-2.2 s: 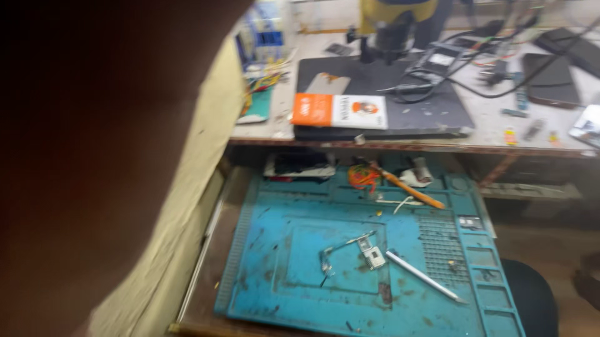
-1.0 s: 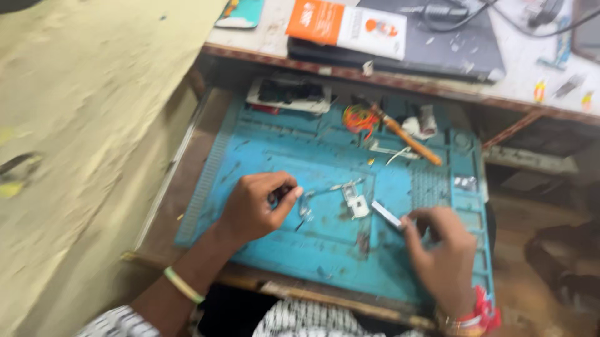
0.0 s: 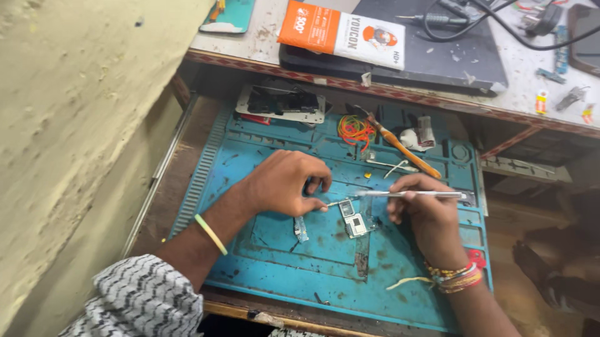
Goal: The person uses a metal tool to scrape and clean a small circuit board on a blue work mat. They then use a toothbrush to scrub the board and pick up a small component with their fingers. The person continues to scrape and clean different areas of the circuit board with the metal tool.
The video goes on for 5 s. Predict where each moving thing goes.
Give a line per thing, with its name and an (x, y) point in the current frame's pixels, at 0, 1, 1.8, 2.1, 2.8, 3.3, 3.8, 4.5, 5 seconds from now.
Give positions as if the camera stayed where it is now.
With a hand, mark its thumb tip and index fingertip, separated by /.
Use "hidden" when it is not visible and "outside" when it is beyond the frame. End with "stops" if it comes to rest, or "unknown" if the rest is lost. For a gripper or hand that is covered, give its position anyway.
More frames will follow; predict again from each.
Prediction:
left hand: (323, 211)/(321, 190) (326, 207)/(323, 195) (319, 203)/(319, 198) stops
right hand: (410, 193)/(396, 191) (393, 208)/(388, 205) (390, 206)/(384, 204) (390, 204)/(385, 202) (388, 204)/(384, 203) (387, 203)/(384, 202) (388, 200)/(385, 199) stops

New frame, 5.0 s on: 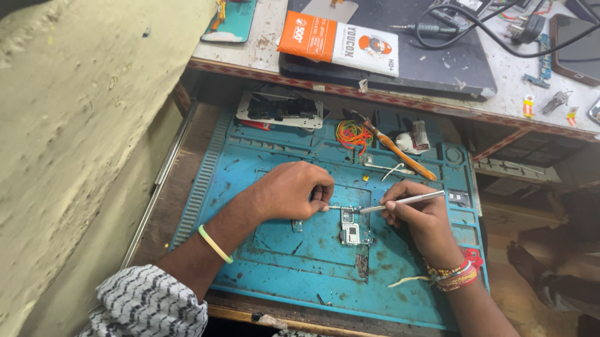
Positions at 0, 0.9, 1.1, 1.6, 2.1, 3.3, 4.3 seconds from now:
small phone circuit board: (350, 227) (350, 225) (349, 226) (349, 227) (348, 227) (344, 227) (339, 220)
right hand: (389, 204)/(386, 205) (391, 196)/(389, 200) (388, 196)/(388, 201) (387, 195)/(384, 199) (387, 197)/(378, 199) (383, 204)/(376, 209) (385, 205)/(373, 204)

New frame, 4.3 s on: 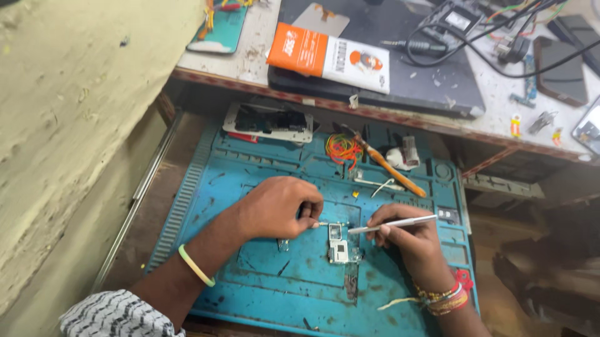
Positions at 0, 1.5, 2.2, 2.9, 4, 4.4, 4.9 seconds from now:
small phone circuit board: (338, 245) (357, 262) stops
silver metal scraper tool: (392, 225) (409, 228) (405, 228) (420, 219) (407, 227) (406, 231) (402, 229)
left hand: (312, 223)/(310, 218) (318, 218)/(311, 214) (321, 208)/(318, 207) (333, 200)/(329, 200) (337, 231)/(327, 223) stops
right hand: (385, 229)/(372, 226) (404, 225)/(388, 225) (408, 220)/(387, 228) (426, 206)/(402, 221) (402, 225)/(400, 230) (393, 227)/(397, 233) (392, 226)/(387, 231)

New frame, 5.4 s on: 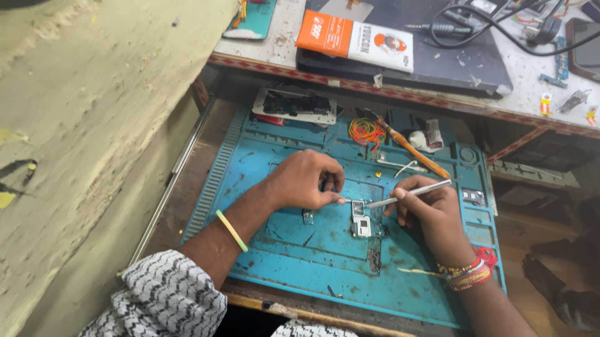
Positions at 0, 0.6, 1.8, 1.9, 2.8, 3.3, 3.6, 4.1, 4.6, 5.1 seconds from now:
small phone circuit board: (361, 221) (359, 224) (359, 224) (359, 224) (356, 228) (363, 216) (359, 219) (361, 220) (361, 213) (349, 200)
silver metal scraper tool: (408, 195) (407, 197) (410, 194) (410, 195) (408, 199) (409, 194) (410, 198) (412, 198) (397, 234) (397, 234)
orange and white toothbrush: (408, 147) (408, 147) (408, 147) (408, 147) (408, 147) (408, 147) (408, 147) (408, 147) (408, 147) (396, 169)
left hand: (339, 203)/(335, 191) (336, 205)/(334, 198) (336, 207)/(331, 199) (334, 206)/(329, 199) (336, 207)/(332, 201) (335, 207)/(330, 201) (330, 201)/(337, 197) (330, 200)/(337, 195) (333, 185)/(334, 180) (323, 179)/(324, 176)
right hand: (396, 189)/(392, 197) (398, 193)/(393, 200) (403, 187)/(395, 196) (403, 188)/(396, 197) (399, 194)/(394, 202) (402, 192)/(391, 193) (402, 192)/(392, 198) (411, 193)/(400, 201) (419, 190)/(435, 165) (433, 189)/(428, 177)

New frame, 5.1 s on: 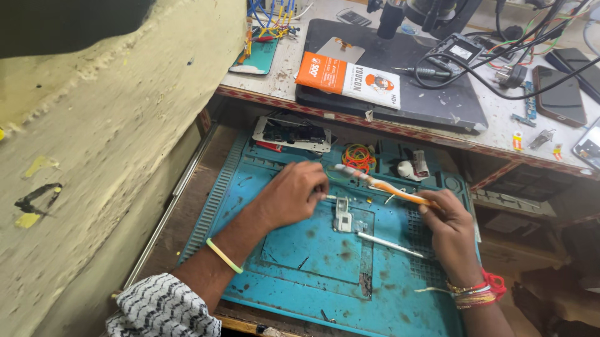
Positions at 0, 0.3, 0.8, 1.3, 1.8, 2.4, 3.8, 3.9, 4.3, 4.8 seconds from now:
small phone circuit board: (343, 216) (329, 203) (324, 218) (323, 222) (324, 225) (329, 226) (321, 229) stops
orange and white toothbrush: (386, 187) (377, 197) (374, 206) (363, 210) (373, 210) (378, 210) (362, 214) (371, 211) (372, 211) (358, 217)
left hand: (319, 196)/(320, 193) (313, 180)/(314, 174) (316, 193)/(315, 189) (316, 195)/(318, 192) (315, 197)/(318, 195) (319, 195)/(320, 193) (322, 207)/(316, 200) stops
right hand: (419, 207)/(415, 195) (416, 202)/(415, 198) (412, 207)/(409, 202) (402, 210)/(399, 202) (404, 211)/(401, 201) (409, 212)/(407, 200) (395, 213)/(389, 202) (403, 210)/(398, 200) (403, 210)/(398, 200) (394, 212)/(390, 204)

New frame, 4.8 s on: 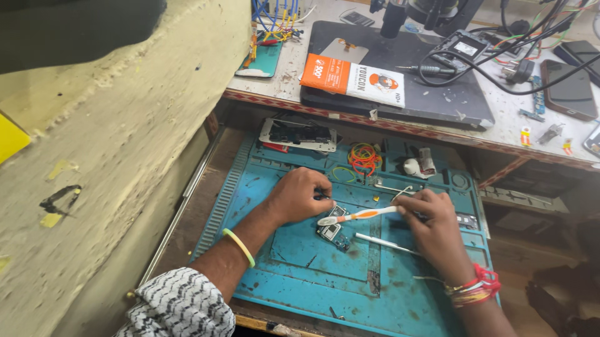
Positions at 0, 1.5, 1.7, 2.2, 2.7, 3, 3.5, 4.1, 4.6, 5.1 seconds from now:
small phone circuit board: (331, 227) (331, 201) (330, 203) (328, 204) (327, 217) (325, 218) (323, 219) (324, 226) (327, 226) (318, 234)
silver metal scraper tool: (388, 244) (401, 278) (396, 187) (383, 183) stops
orange and white toothbrush: (367, 214) (372, 215) (372, 215) (363, 211) (377, 236) (392, 276) (383, 257) (376, 200) (373, 191) (364, 199)
left hand: (332, 204)/(326, 198) (321, 182)/(316, 179) (320, 185)/(315, 182) (319, 185)/(316, 181) (322, 194)/(321, 189) (320, 195)/(320, 190) (319, 194)/(318, 191) (322, 198)/(322, 194) (323, 196)/(321, 192) (322, 203)/(321, 196)
right hand: (403, 209)/(399, 201) (405, 290)/(402, 279) (401, 194)/(404, 189) (365, 238)/(365, 218) (374, 223)/(371, 204) (371, 266)/(359, 226) (389, 265)/(380, 258) (357, 212)/(348, 206) (356, 203)/(351, 199) (350, 217)/(341, 214)

